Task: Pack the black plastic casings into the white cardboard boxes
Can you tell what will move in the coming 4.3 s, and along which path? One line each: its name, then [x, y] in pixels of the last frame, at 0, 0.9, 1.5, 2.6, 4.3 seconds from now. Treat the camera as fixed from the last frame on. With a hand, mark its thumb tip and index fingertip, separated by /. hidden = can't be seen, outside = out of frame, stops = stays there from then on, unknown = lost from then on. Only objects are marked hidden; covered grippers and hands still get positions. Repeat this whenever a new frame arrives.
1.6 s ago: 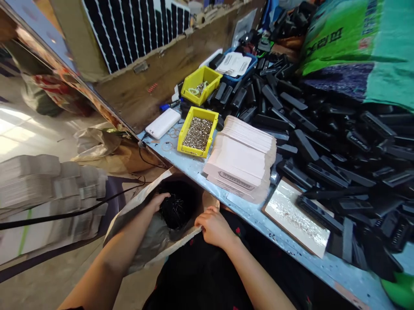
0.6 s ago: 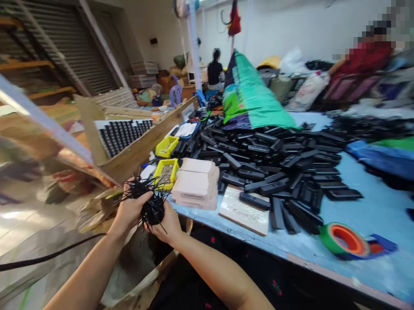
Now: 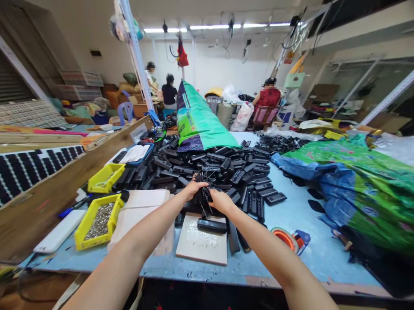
bunch of thin black rods: [202, 191] [210, 187] [208, 185] [206, 194] [210, 193]
left hand: [209, 184]/[206, 183] [204, 193]/[209, 178] [206, 190]/[208, 180] [209, 175]/[209, 178] outside
right hand: [210, 203]/[209, 193] [216, 197]/[212, 186] [210, 190]/[211, 186] [202, 192]/[204, 177] outside

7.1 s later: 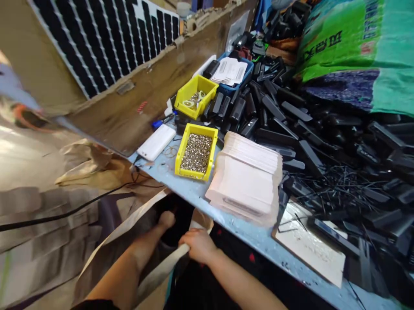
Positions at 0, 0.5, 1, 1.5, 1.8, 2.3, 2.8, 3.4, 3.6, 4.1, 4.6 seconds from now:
bunch of thin black rods: hidden [165, 232] [383, 205] [365, 174] [367, 172] [354, 173] [356, 171] [363, 176] [352, 174] [347, 173] [357, 172]
white woven sack: [142, 254] outside stops
right hand: [184, 249]/[178, 249] [191, 309]/[196, 247] [350, 215]/outside [364, 187]/[375, 163] [370, 182]/[376, 165] [354, 184]/[363, 175] [365, 182]/[371, 169] [356, 190]/[396, 164] [342, 189]/[368, 171] [357, 184]/[345, 182] [348, 183]/[348, 178]

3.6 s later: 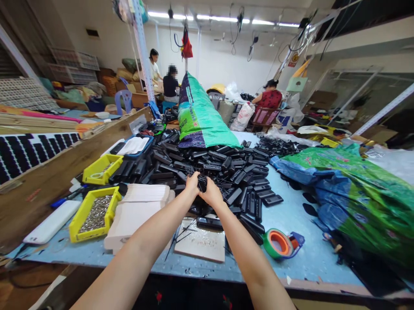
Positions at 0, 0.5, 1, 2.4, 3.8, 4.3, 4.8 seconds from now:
thin black rod: hidden hidden hidden hidden [212, 233] [223, 224] [215, 204]
left hand: [199, 169]/[200, 171] [200, 174]/[198, 170] [198, 183]/[203, 174] [188, 202]/[191, 203] outside unknown
right hand: [200, 193]/[207, 178] [203, 187]/[204, 188] [202, 188]/[205, 185] [196, 205]/[194, 206] [211, 235]/[212, 231] [222, 224]/[223, 220] [219, 206]/[219, 209]

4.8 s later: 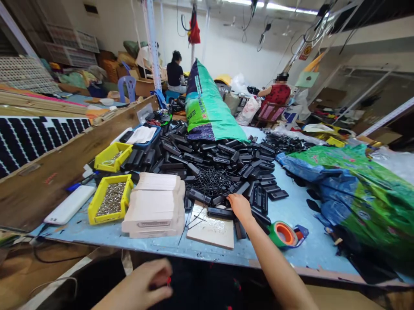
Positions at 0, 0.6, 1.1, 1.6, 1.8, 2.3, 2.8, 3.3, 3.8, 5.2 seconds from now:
yellow bin of screws: [111, 199] [111, 199] [111, 199] [111, 198] [110, 198] [107, 214] [115, 215] stops
black plastic casing: [221, 213] [221, 213] [221, 213] [217, 216] [221, 218] [221, 218] [221, 218] [221, 218] [219, 217] [219, 229]
thin black rod: [227, 194] [219, 175] hidden hidden hidden hidden hidden hidden hidden hidden
left hand: [168, 288]/[166, 282] [219, 177]/[215, 177] [208, 172]/[204, 161] [112, 211]/[112, 205] [127, 200]/[125, 201] [122, 219]/[120, 223] [136, 217]/[132, 222] [125, 214]/[125, 218] [113, 221]/[112, 226] [197, 238]/[193, 233]
right hand: [229, 197]/[228, 200] [221, 175]/[220, 180] [219, 168]/[221, 166] [222, 220]/[222, 211] [188, 228]/[187, 214] [155, 227]/[146, 216] [163, 227]/[156, 216] [176, 230]/[170, 217] [224, 223]/[225, 213] [230, 216]/[225, 221]

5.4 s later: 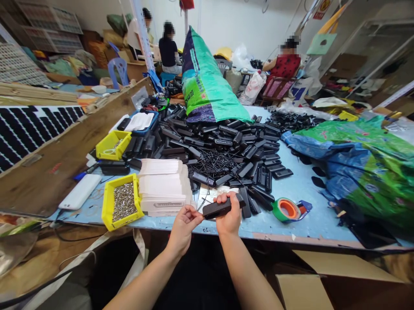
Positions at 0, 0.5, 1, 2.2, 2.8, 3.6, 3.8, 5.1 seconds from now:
black plastic casing: [223, 207] [224, 211] [224, 211] [229, 203] [229, 203] [229, 203] [229, 203] [203, 210]
small white cardboard box: hidden hidden hidden [166, 206] [164, 203] [177, 227] [182, 233] [184, 212]
large brown carton: [336, 284] [336, 284] [336, 284] [336, 284] outside [347, 288] stops
left hand: [203, 216]/[194, 212] [206, 219]/[197, 220] [206, 220]/[208, 225] [172, 216]/[172, 204] [168, 213]/[169, 202] [186, 232]/[190, 218] [187, 252]/[186, 211] [174, 207]/[182, 205]
right hand: [232, 193]/[228, 198] [232, 197]/[230, 203] [233, 197]/[233, 201] [240, 212]/[244, 203] [316, 289]/[328, 298] [185, 219]/[183, 203] [194, 237]/[198, 238] [198, 221]/[209, 204]

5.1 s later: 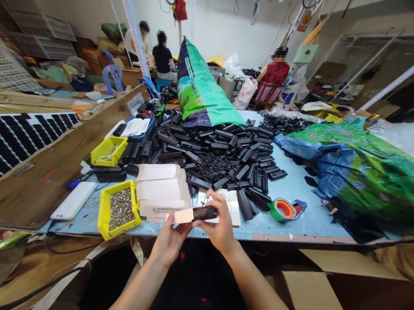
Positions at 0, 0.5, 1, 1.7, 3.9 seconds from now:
black plastic casing: [203, 213] [182, 218] hidden hidden hidden
tape dispenser with green tape: [287, 209] [287, 209] [287, 209] [287, 209] [259, 179]
left hand: [174, 211]/[181, 209] [188, 224]/[180, 206] [191, 221]/[188, 209] [194, 219]/[188, 200] [198, 224]/[199, 206]
right hand: [199, 224]/[209, 207] [207, 203]/[207, 205] [192, 211]/[193, 207] [189, 212]/[185, 205] [256, 197]/[254, 193]

